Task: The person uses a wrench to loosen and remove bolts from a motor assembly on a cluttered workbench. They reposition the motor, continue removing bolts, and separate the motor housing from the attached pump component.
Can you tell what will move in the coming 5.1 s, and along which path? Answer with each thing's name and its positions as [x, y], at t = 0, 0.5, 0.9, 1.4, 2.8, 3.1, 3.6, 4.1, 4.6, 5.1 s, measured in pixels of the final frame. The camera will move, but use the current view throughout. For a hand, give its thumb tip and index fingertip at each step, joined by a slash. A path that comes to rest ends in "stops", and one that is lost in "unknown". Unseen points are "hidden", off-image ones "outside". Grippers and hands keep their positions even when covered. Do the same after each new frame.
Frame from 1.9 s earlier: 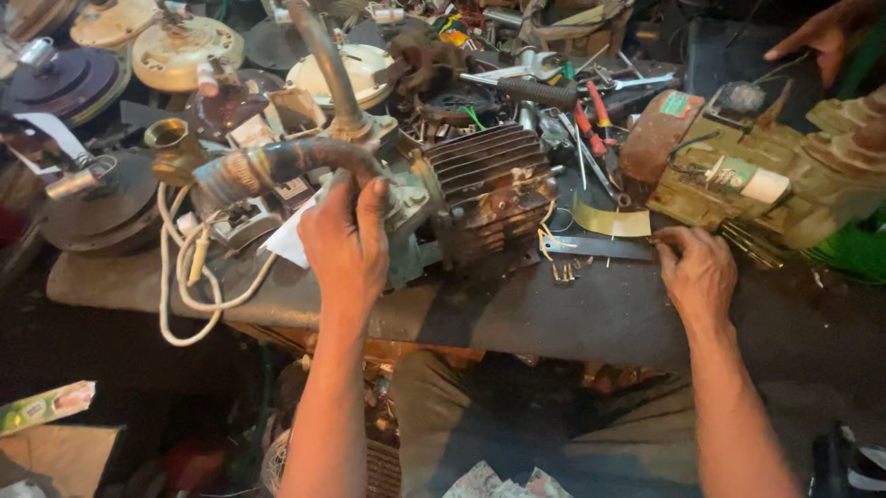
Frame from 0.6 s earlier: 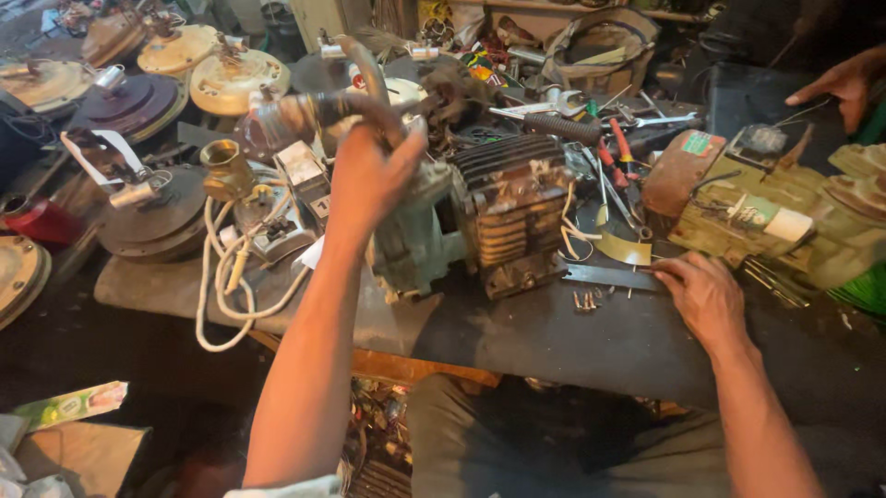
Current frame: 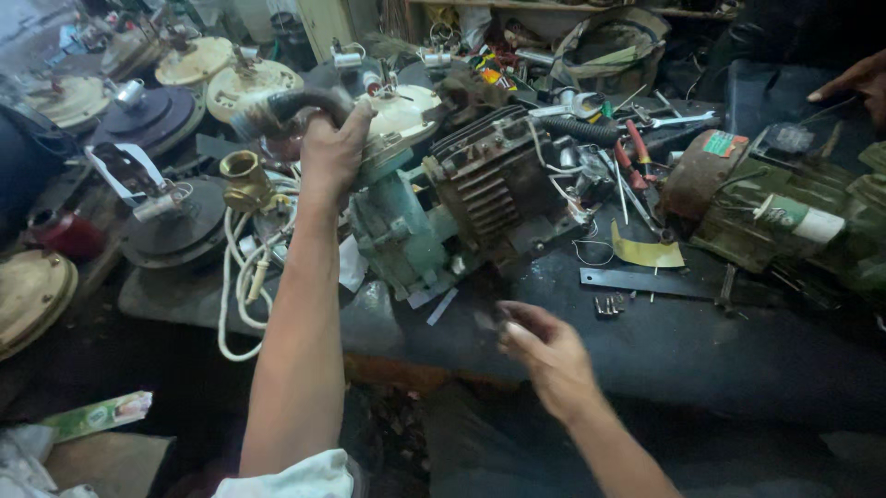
small dark bolt: [498, 317] [455, 265] [453, 257] [450, 258] [450, 248] stops
right hand: [516, 330]/[508, 311] [466, 264]/[464, 261] [464, 261]/[463, 261] [461, 260]/[462, 262] [462, 256]/[463, 250] [458, 253]/[465, 246] [456, 253]/[463, 247] [464, 253]/[470, 243] [462, 254]/[466, 247] [462, 256]/[464, 251]

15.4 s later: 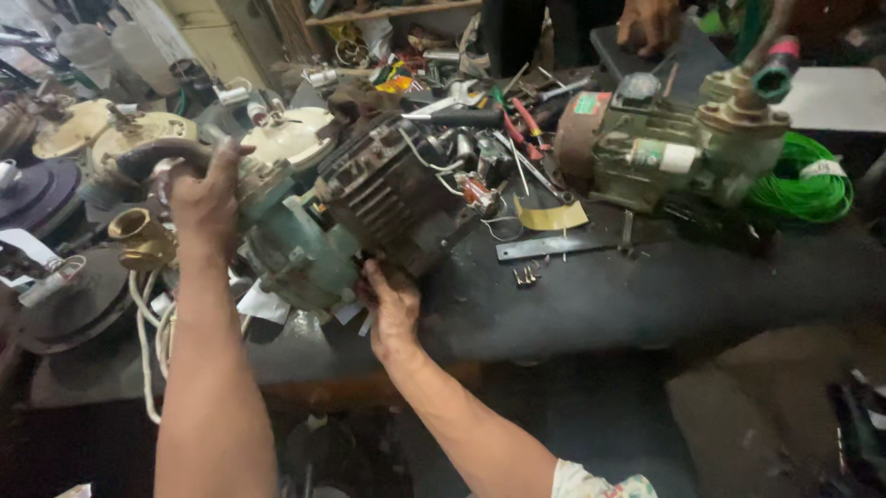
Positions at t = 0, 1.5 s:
motor and teal pump assembly with bent pipes: [336, 219] [316, 217]
left hand: [227, 144]/[237, 152] [204, 146]/[208, 147]

